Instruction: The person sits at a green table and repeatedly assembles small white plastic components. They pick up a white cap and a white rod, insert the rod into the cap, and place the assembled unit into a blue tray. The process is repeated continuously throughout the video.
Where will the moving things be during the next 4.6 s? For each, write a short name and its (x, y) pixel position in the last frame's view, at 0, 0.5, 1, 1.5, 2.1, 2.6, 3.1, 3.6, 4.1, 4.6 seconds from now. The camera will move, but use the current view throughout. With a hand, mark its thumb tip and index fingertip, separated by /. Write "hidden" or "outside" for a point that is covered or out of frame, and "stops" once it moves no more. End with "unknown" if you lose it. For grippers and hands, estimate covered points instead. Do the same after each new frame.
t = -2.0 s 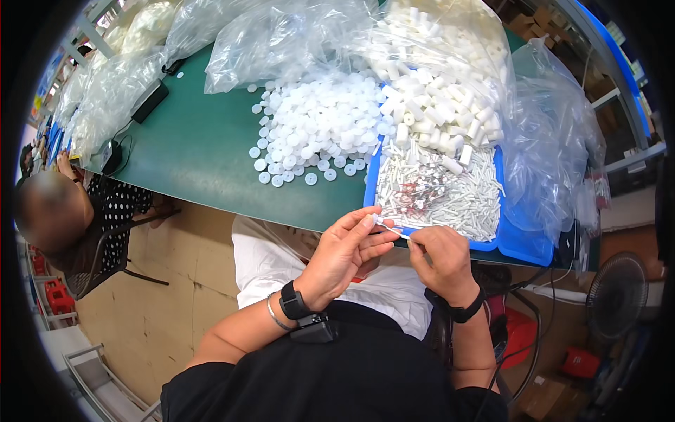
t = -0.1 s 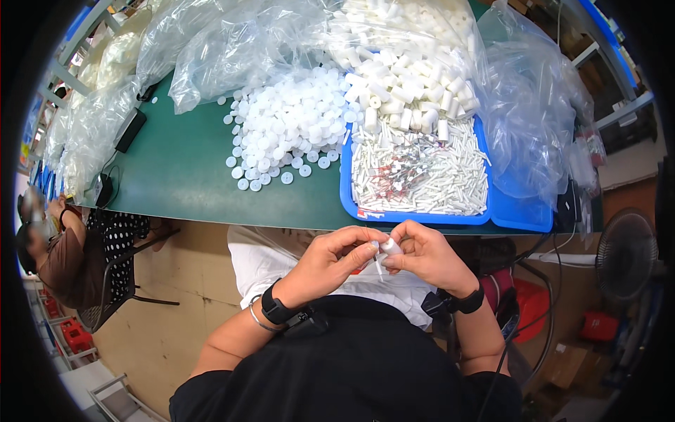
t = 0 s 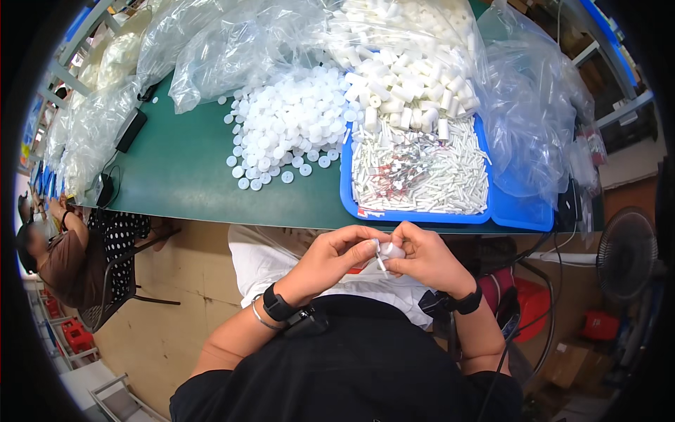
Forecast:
white round cap with wired rods: (374, 244) (371, 234) (364, 233) (371, 253) (353, 235) (345, 236) (357, 250) hidden hidden hidden
white plastic cylinder: (391, 250) (383, 240) (379, 244) (386, 260) (368, 240) (358, 236) (365, 249) (361, 243) (360, 251) (354, 252)
clear plastic cover: hidden hidden hidden hidden (403, 249) (385, 239) hidden hidden hidden hidden
left hand: (371, 244)/(383, 241) (369, 239)/(377, 225) (371, 240)/(378, 227) (389, 257)/(392, 255) (365, 228)/(376, 234) (369, 238)/(372, 229) (386, 262)/(392, 229) (372, 239)/(384, 218) (355, 232)/(377, 216) (347, 227)/(378, 219)
right hand: (384, 260)/(395, 250) (390, 243)/(396, 238) (472, 186)/(473, 185) (494, 155)/(501, 152) (398, 260)/(404, 242) (382, 255)/(388, 239) (378, 258)/(377, 244) (367, 256)/(372, 236) (362, 256)/(366, 241) (355, 256)/(361, 240)

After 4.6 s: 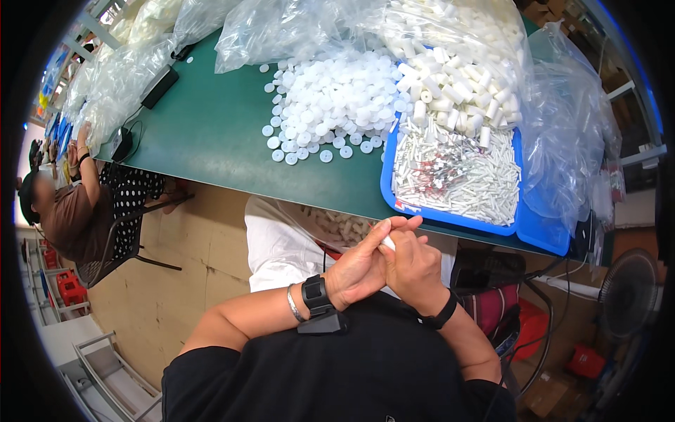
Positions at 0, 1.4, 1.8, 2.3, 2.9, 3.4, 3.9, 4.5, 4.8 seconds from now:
white round cap: (346, 152) (346, 152) (346, 152) (346, 152) (355, 157) (368, 192) (378, 194) (360, 185) (361, 184)
white rod with wire: hidden hidden hidden hidden (441, 180) (414, 204) (413, 206) (407, 197) (405, 197)
left hand: (381, 217)/(412, 214) (360, 215)/(389, 220) (340, 219)/(353, 237) (342, 167)/(342, 150) (357, 166)/(358, 151) (361, 190)/(380, 186) (366, 190)/(381, 184) (348, 181)/(364, 176) (350, 180)/(367, 174)
right hand: (383, 247)/(393, 231) (384, 227)/(370, 251) (366, 248)/(377, 230) (433, 193)/(437, 189) (439, 189)/(445, 184) (429, 211)/(431, 204) (428, 212)/(428, 203) (420, 192)/(415, 186) (421, 199)/(415, 197)

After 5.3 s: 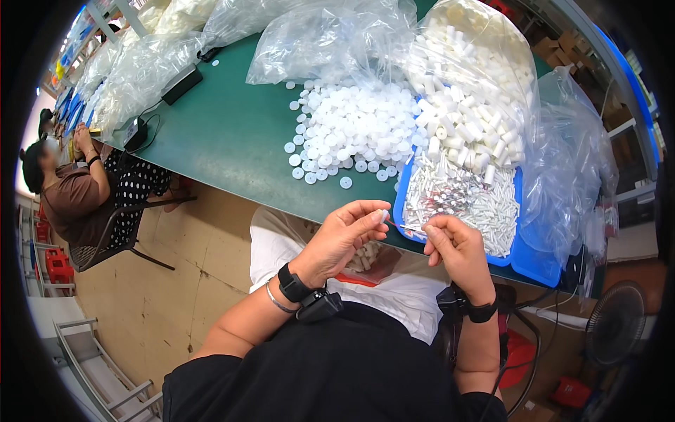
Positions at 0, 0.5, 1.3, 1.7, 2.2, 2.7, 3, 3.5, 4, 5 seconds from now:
white round cap: (383, 215) (383, 219) (403, 232) (409, 236) (400, 226) (399, 219) (413, 232) (405, 239) (406, 234) (409, 259)
white rod with wire: (416, 229) (407, 232) (410, 238) (414, 242) (420, 241) (416, 232) (422, 241) (412, 259) (416, 256) hidden
white rod with wire: hidden hidden hidden hidden hidden (435, 241) (422, 239) (409, 247) (411, 244) hidden
white plastic cylinder: (489, 174) (489, 174) (489, 174) (489, 174) (489, 174) (489, 174) (489, 174) (487, 172) (441, 237) (415, 271)
left hand: (379, 213)/(388, 207) (376, 211)/(389, 210) (397, 233)/(412, 231) (403, 235)/(415, 234) (392, 222)/(404, 218) (393, 217)/(405, 210) (407, 232)/(418, 219) (398, 229)/(413, 229) (398, 227)/(416, 228) (407, 254)/(415, 260)
right hand: (431, 230)/(424, 231) (416, 237)/(417, 231) (412, 241)/(404, 252) (418, 253)/(410, 252) (474, 224)/(477, 223) (440, 248)/(444, 244) (432, 237)/(421, 247) (487, 171)/(494, 175) (446, 244)/(442, 226) (423, 270)/(422, 264)

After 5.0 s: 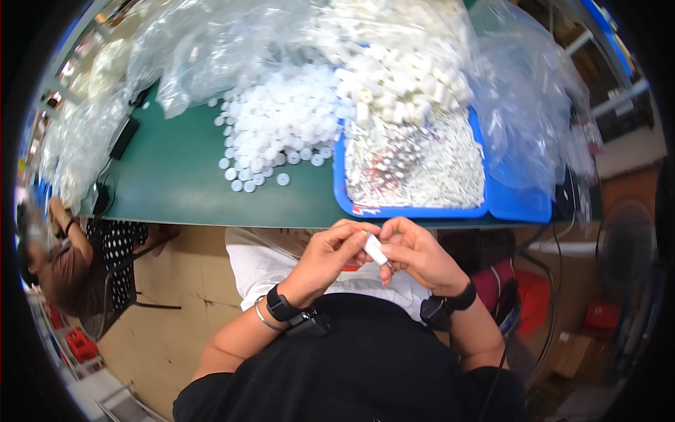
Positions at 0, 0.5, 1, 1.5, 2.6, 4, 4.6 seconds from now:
white round cap: (367, 238) (364, 240) (357, 233) (338, 232) hidden hidden hidden
white plastic cylinder: (376, 250) (383, 253) (376, 241) (353, 233) (349, 242) hidden hidden
clear plastic cover: hidden hidden (436, 229) (379, 237) hidden hidden hidden
white round cap: (283, 179) (283, 179) (283, 179) (283, 179) (283, 179) (283, 179) (322, 219)
left hand: (362, 235)/(375, 237) (371, 238)/(377, 245) (368, 227)/(377, 235) (361, 232)/(363, 225) (334, 219)/(367, 210) (296, 199)/(295, 190) (310, 220)/(331, 210)
right hand: (384, 247)/(383, 240) (525, 193)/(525, 185) (446, 232)/(449, 215) (374, 252)/(376, 233) (347, 246)/(353, 231) (364, 195)/(366, 185) (362, 235)/(366, 230)

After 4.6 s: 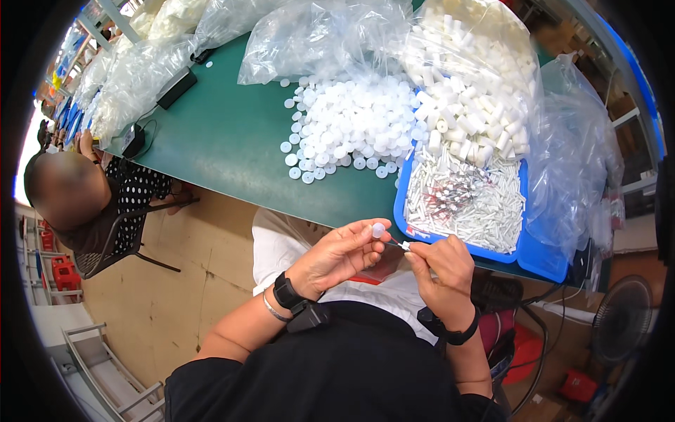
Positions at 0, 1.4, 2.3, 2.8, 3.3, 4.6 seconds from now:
white round cap: (378, 229) (394, 235) (385, 219) (387, 210) (400, 222) (414, 232)
white rod with wire: (406, 246) (414, 252) (407, 236) (406, 221) (413, 231) (432, 252)
left hand: (367, 226)/(386, 222) (386, 232)/(399, 226) (377, 214)/(391, 210) (378, 205)/(393, 200) (389, 217)/(402, 209) (402, 227)/(418, 229)
right hand: (412, 253)/(417, 250) (439, 220)/(444, 223) (435, 221)/(437, 220) (433, 237)/(433, 233) (424, 235)/(425, 233) (425, 258)/(435, 248)

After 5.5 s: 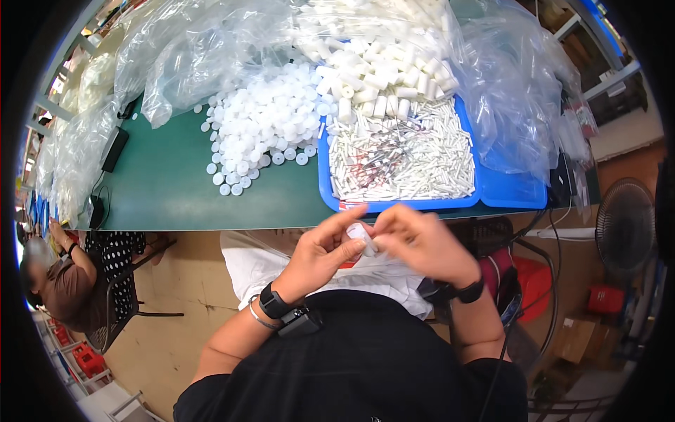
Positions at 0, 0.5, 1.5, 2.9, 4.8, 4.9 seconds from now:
white round cap: (352, 229) (339, 237) (330, 235) hidden hidden hidden
white plastic cylinder: (363, 241) (357, 247) (346, 233) (341, 241) hidden hidden
left hand: (361, 246)/(362, 210) (351, 233)/(364, 233) (352, 235)/(354, 216) (317, 227)/(348, 215) (308, 172)/(305, 157) (308, 174)/(305, 160)
right hand: (383, 240)/(382, 231) (500, 153)/(506, 148) (366, 238)/(368, 225) (332, 247)/(335, 235) (418, 162)/(421, 162) (418, 167)/(421, 166)

